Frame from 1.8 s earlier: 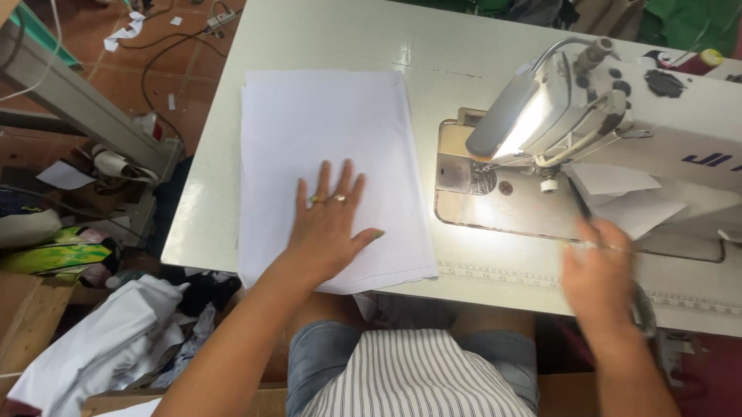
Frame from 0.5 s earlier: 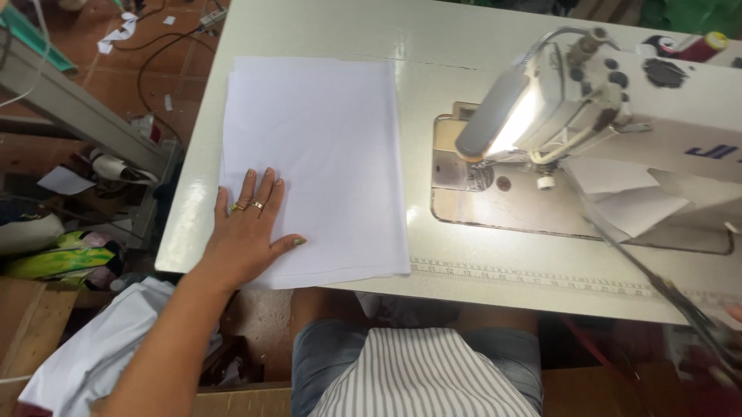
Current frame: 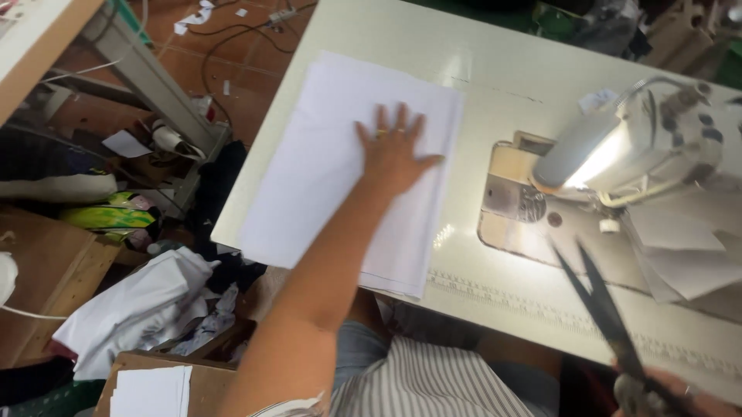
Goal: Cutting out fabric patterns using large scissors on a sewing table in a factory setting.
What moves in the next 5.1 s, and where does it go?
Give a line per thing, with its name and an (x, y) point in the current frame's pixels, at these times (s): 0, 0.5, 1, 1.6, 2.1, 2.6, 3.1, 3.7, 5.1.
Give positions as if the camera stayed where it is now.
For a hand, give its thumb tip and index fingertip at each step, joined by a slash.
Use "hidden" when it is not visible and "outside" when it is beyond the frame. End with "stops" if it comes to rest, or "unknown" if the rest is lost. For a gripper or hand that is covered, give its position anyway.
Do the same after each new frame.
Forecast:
large black scissors: hidden (540, 357) (530, 325) (452, 314) (444, 312) (423, 304) (408, 295) (374, 260) (311, 213)
large folded white fabric: (354, 176) (399, 173) (397, 169) (359, 159) (355, 159) (344, 162) (336, 167) (321, 164) (317, 157)
left hand: (438, 156)/(419, 116) (429, 144)/(420, 106) (280, 158)/(277, 159) (372, 273)/(374, 277) (373, 278)/(375, 277) (368, 277)/(371, 282) (370, 279)/(369, 283) (365, 278)/(364, 280) (365, 276)/(362, 279)

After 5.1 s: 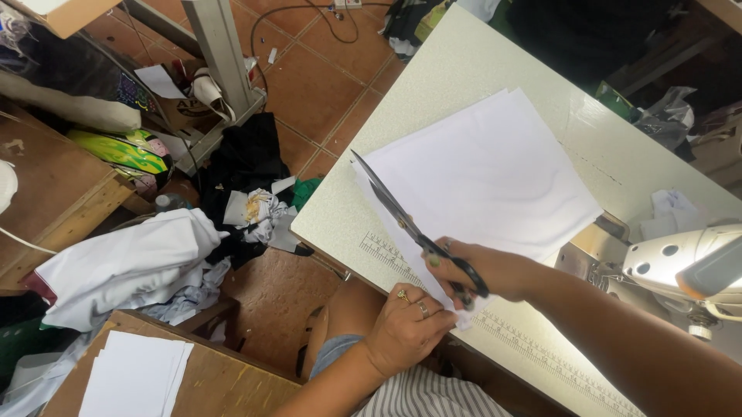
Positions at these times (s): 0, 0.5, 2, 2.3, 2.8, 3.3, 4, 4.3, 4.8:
large black scissors: (415, 233) (471, 216) (548, 345) (526, 318) (504, 292) (484, 263) (469, 243) (454, 214) (445, 192)
large folded white fabric: (481, 191) (500, 210) (494, 207) (485, 207) (476, 208) (465, 210) stops
long thin white fabric strip: (412, 253) (379, 321) hidden hidden hidden hidden hidden hidden hidden
left hand: (454, 313)/(452, 316) (357, 398)/(341, 388) (479, 298)/(442, 220) (480, 299)/(438, 220) (481, 299)/(437, 218) stops
right hand: (424, 262)/(432, 275) (500, 263)/(465, 250) (572, 408)/(564, 377) (545, 382)/(535, 340) (518, 348)/(516, 317) (495, 314)/(496, 292) (476, 284)/(480, 274) (458, 250)/(464, 250) (443, 216)/(457, 215)

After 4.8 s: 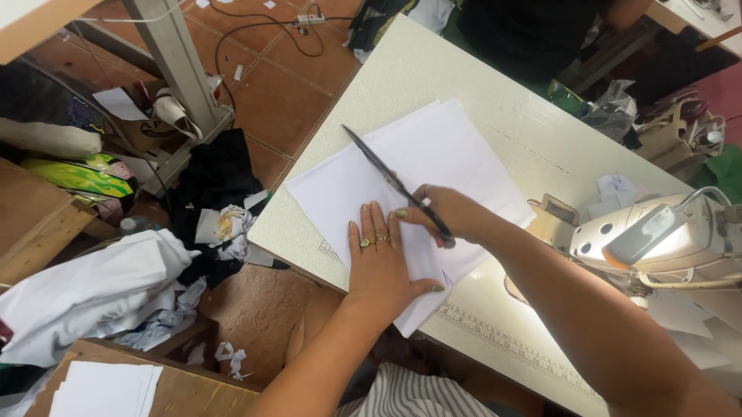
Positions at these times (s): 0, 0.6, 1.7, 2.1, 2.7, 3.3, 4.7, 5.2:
large black scissors: (400, 189) (542, 128) (517, 348) (492, 302) (485, 293) (464, 258) (491, 253) (516, 295)
large folded white fabric: (415, 203) (515, 157) (536, 167) stops
small rectangular white fabric piece: hidden (365, 191) (384, 231) (380, 230) (378, 228) (373, 231) (355, 232) (377, 208)
left hand: (442, 288)/(391, 215) (393, 187)/(385, 182) (401, 315)/(425, 243) (406, 315)/(424, 241) (405, 320)/(424, 237) (405, 321)/(421, 236) (423, 274)/(416, 215) (448, 213)/(420, 164)
right hand: (398, 211)/(415, 210) (525, 174)/(558, 148) (557, 402)/(525, 375) (499, 356)/(499, 318) (491, 341)/(494, 322) (470, 305)/(478, 297) (500, 298)/(515, 279) unknown

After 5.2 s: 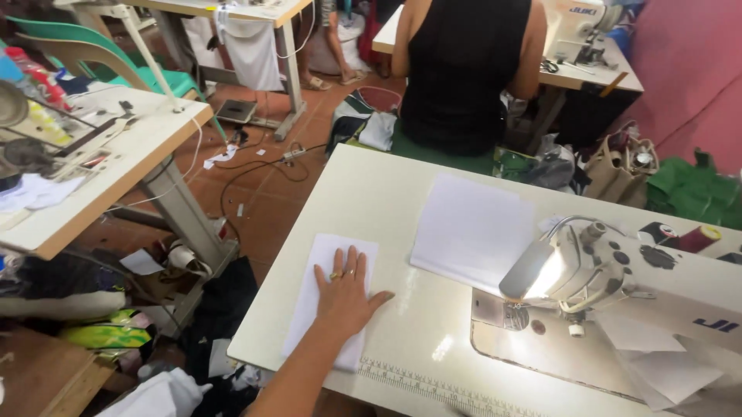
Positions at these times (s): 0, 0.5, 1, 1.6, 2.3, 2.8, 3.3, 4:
large black scissors: (480, 352) (517, 395) outside outside outside outside (457, 407) (449, 384)
small rectangular white fabric piece: (332, 301) (346, 293) (345, 330) (360, 342) (360, 354) stops
left hand: (389, 291)/(362, 256) (377, 291)/(373, 265) (385, 327)/(336, 297) (422, 345)/(408, 306) (413, 350)/(396, 313) stops

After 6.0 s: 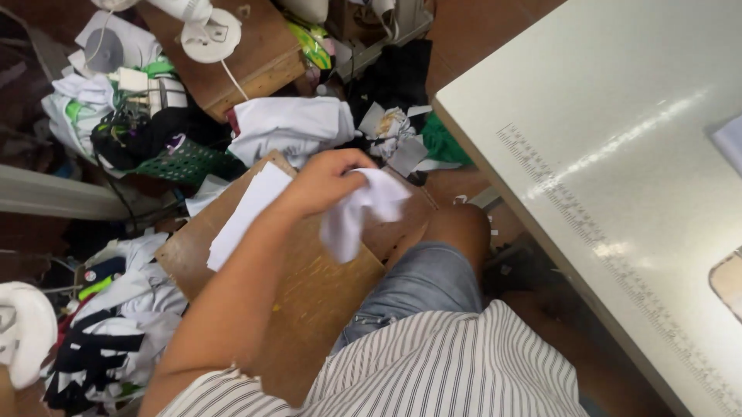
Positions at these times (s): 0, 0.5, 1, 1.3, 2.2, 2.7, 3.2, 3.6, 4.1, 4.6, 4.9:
large folded white fabric: (730, 141) (730, 141) (730, 141) (730, 141) (690, 138) (604, 155) (610, 141) (610, 217) (600, 216) (603, 218) (611, 218)
small rectangular white fabric piece: (362, 208) (259, 229) (264, 225) hidden hidden hidden hidden hidden hidden hidden hidden
left hand: (363, 182)/(376, 173) (239, 199)/(243, 193) (285, 238)/(280, 230) (330, 199)/(330, 189) (693, 182)/(733, 119) (650, 193)/(656, 146) (705, 216)/outside (669, 298)/(717, 279) outside outside outside

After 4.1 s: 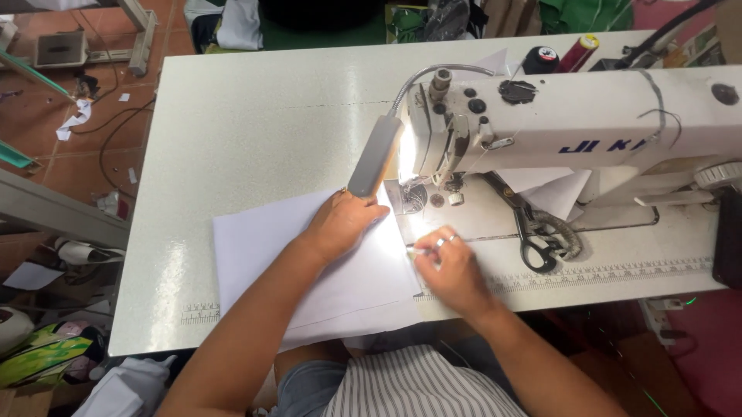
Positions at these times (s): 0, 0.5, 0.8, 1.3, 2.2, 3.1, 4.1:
left hand: (374, 220)/(381, 219) (373, 213)/(373, 213) (379, 205)/(379, 206) (365, 193)/(358, 181) (304, 266)/(274, 230) (268, 264)/(231, 229) outside
right hand: (421, 250)/(418, 248) (400, 272)/(409, 266) (397, 273)/(410, 272) (414, 263)/(420, 248) (366, 206)/(358, 188) (326, 264)/(333, 210) (341, 284)/(341, 245)

